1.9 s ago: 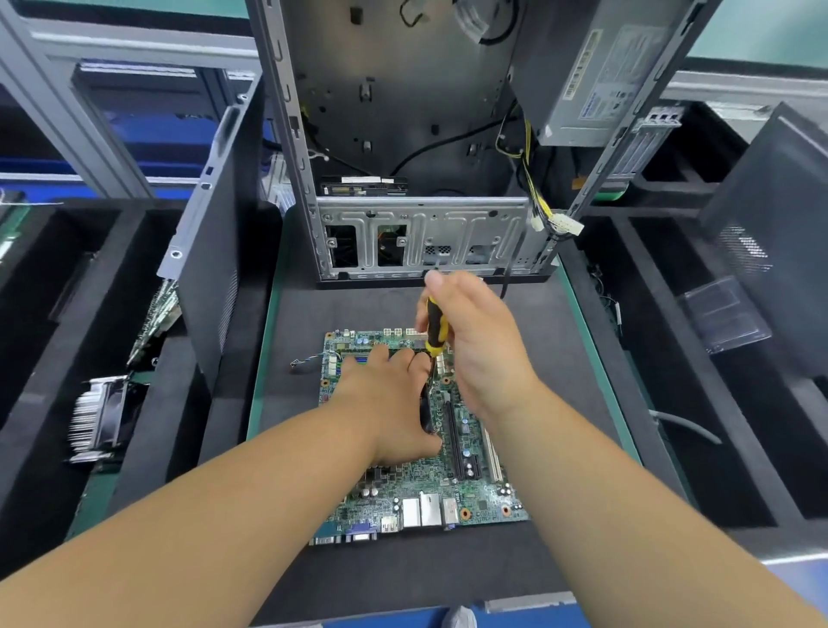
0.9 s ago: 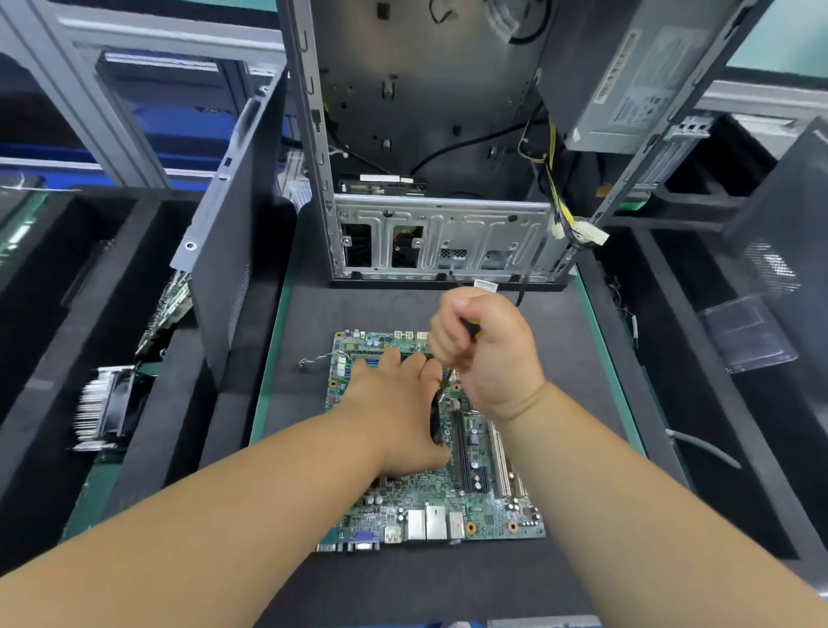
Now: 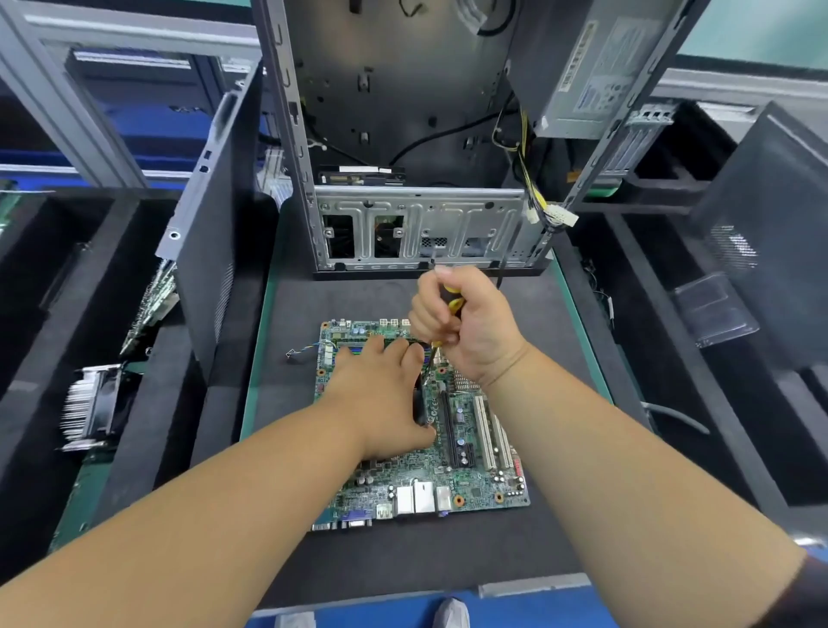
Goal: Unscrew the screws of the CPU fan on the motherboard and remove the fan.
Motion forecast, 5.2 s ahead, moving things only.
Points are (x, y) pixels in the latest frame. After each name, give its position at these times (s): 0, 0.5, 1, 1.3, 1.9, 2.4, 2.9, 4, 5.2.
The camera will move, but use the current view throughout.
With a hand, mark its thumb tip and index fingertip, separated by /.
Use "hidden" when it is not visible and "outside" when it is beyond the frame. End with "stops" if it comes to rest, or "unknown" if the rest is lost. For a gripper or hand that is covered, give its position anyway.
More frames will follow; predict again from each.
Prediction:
yellow and black screwdriver: (445, 321) (457, 323) (464, 385) (461, 386) (462, 384) (464, 375) (473, 376) (456, 387) (474, 398)
left hand: (438, 428)/(414, 353) (439, 430)/(408, 370) (445, 455)/(421, 344) (442, 446)/(416, 352) (446, 440)/(426, 361) (446, 438)/(418, 355) (447, 435)/(421, 348) (444, 432)/(419, 353) (440, 428)/(420, 351)
right hand: (427, 272)/(442, 317) (481, 266)/(447, 297) (470, 327)/(464, 366) (460, 336)/(454, 370) (452, 344)/(462, 385) (487, 329)/(463, 352) (497, 325)/(472, 353) (461, 333)/(464, 352) (480, 364)/(500, 388)

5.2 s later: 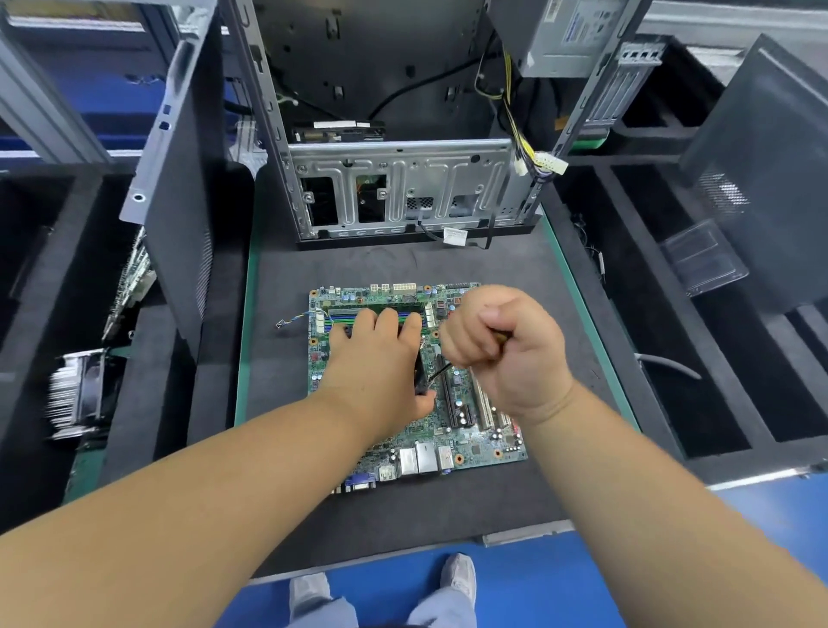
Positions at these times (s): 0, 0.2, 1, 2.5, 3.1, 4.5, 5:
yellow and black screwdriver: (471, 352) (473, 334) (498, 289) (303, 356) (294, 352) (293, 337) (306, 339)
left hand: (438, 389)/(413, 314) (437, 386)/(412, 322) (431, 390)/(398, 314) (366, 386)/(349, 339) (368, 380)/(353, 333) (369, 387)/(355, 336) (372, 396)/(352, 339)
right hand: (475, 317)/(497, 340) (466, 295)/(470, 309) (508, 233)/(511, 259) (274, 296)/(281, 329) (282, 291)/(283, 341) (244, 280)/(278, 350) (277, 300)/(303, 347)

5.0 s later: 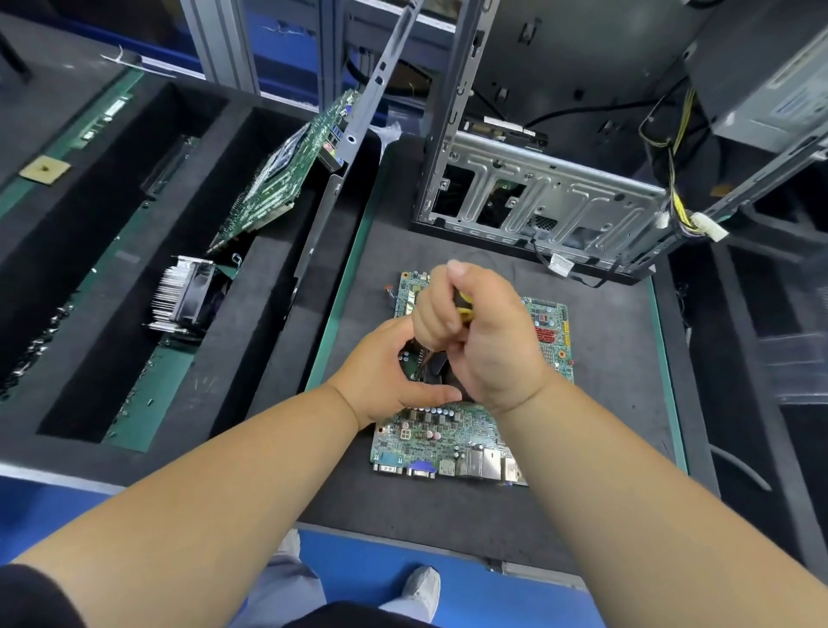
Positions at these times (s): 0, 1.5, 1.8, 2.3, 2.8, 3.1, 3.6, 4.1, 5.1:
yellow and black screwdriver: (453, 319) (487, 322) (486, 320) (467, 261) (448, 279) (437, 282) (447, 273) (425, 274) (427, 276)
left hand: (459, 391)/(451, 331) (415, 401)/(408, 344) (418, 399)/(412, 341) (420, 335)/(422, 324) (421, 337)/(419, 329) (420, 338)/(418, 331) (435, 317)/(438, 297) (430, 290)/(449, 283) (465, 385)/(455, 307)
right hand: (436, 273)/(450, 325) (446, 390)/(449, 327) (429, 382)/(435, 309) (464, 213)/(441, 243) (451, 234)/(429, 257) (431, 243)/(412, 270) (427, 241)/(433, 266) (413, 235)/(407, 234) (434, 220)/(416, 230)

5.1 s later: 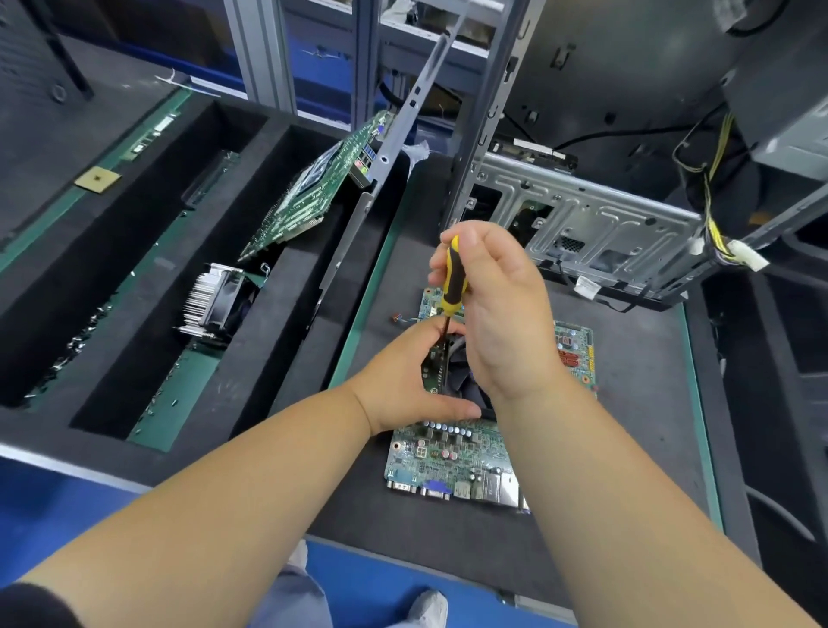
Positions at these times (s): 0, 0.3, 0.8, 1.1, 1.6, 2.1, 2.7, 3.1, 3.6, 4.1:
yellow and black screwdriver: (452, 293) (466, 293) (468, 288) (445, 297) (479, 290) (497, 298) (521, 268) (526, 356) stops
left hand: (485, 404)/(477, 324) (483, 412)/(471, 331) (478, 408)/(464, 329) (477, 409)/(466, 329) (479, 409)/(470, 317) (482, 409)/(472, 331) (482, 430)/(470, 326) (443, 421)/(432, 348) stops
right hand: (461, 237)/(443, 246) (453, 256)/(461, 291) (461, 249)/(458, 287) (433, 242)/(428, 279) (458, 254)/(476, 300) (523, 244)/(488, 286) (455, 289)/(482, 273) (462, 419)/(471, 345) stops

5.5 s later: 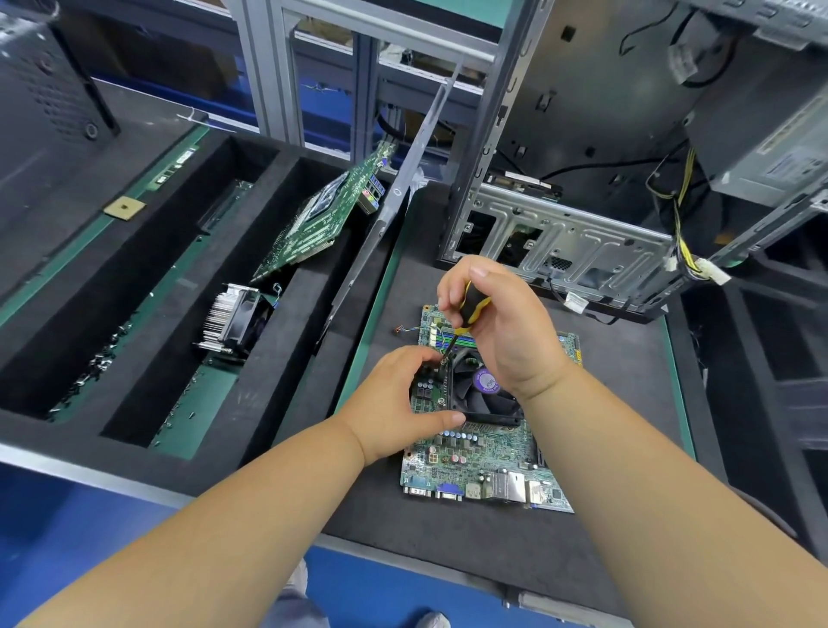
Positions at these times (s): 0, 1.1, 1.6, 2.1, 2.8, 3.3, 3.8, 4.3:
yellow and black screwdriver: (470, 317) (465, 301) (432, 314) (425, 317) (441, 312) (457, 305) (454, 306) (482, 312)
left hand: (460, 413)/(441, 353) (482, 424)/(470, 333) (477, 415)/(466, 340) (469, 413)/(462, 344) (485, 417)/(472, 339) (485, 419)/(473, 336) (484, 419)/(468, 347) (494, 416)/(484, 348)
right hand: (463, 275)/(452, 303) (448, 264)/(449, 307) (417, 266)/(420, 289) (398, 280)/(404, 296) (437, 265)/(433, 284) (453, 255)/(444, 287) (440, 267)/(447, 309) (496, 259)/(475, 297)

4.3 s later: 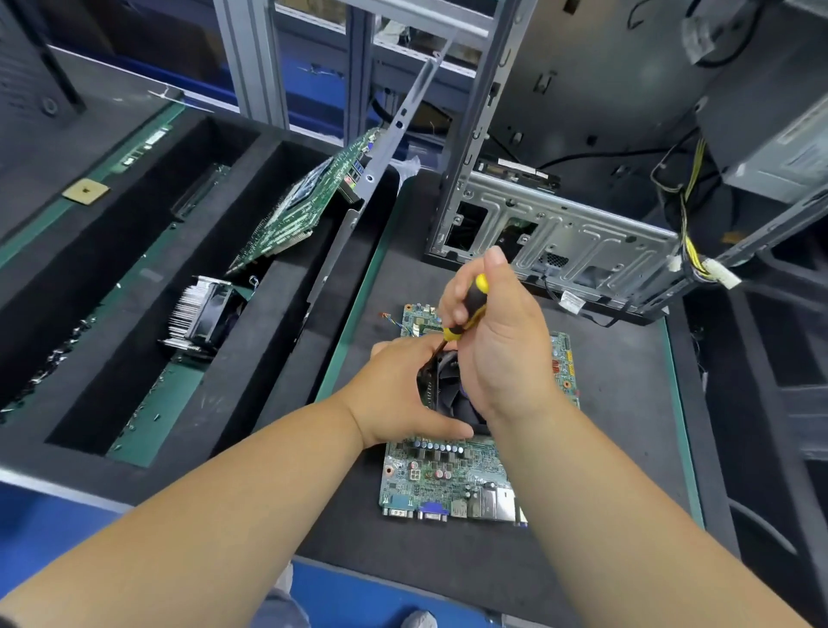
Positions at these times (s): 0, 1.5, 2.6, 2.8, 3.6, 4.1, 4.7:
yellow and black screwdriver: (464, 316) (511, 365) (470, 313) (469, 324) (446, 315) (449, 322) hidden
left hand: (478, 429)/(470, 353) (420, 425)/(414, 356) (439, 424)/(429, 352) (436, 426)/(429, 358) (463, 410)/(422, 361) (470, 430)/(433, 346) (464, 425)/(434, 353)
right hand: (481, 256)/(457, 299) (445, 431)/(446, 357) (467, 288)/(460, 292) (466, 296)/(459, 301) (429, 309)/(444, 300) (444, 314)/(453, 301) (438, 311)/(440, 318)

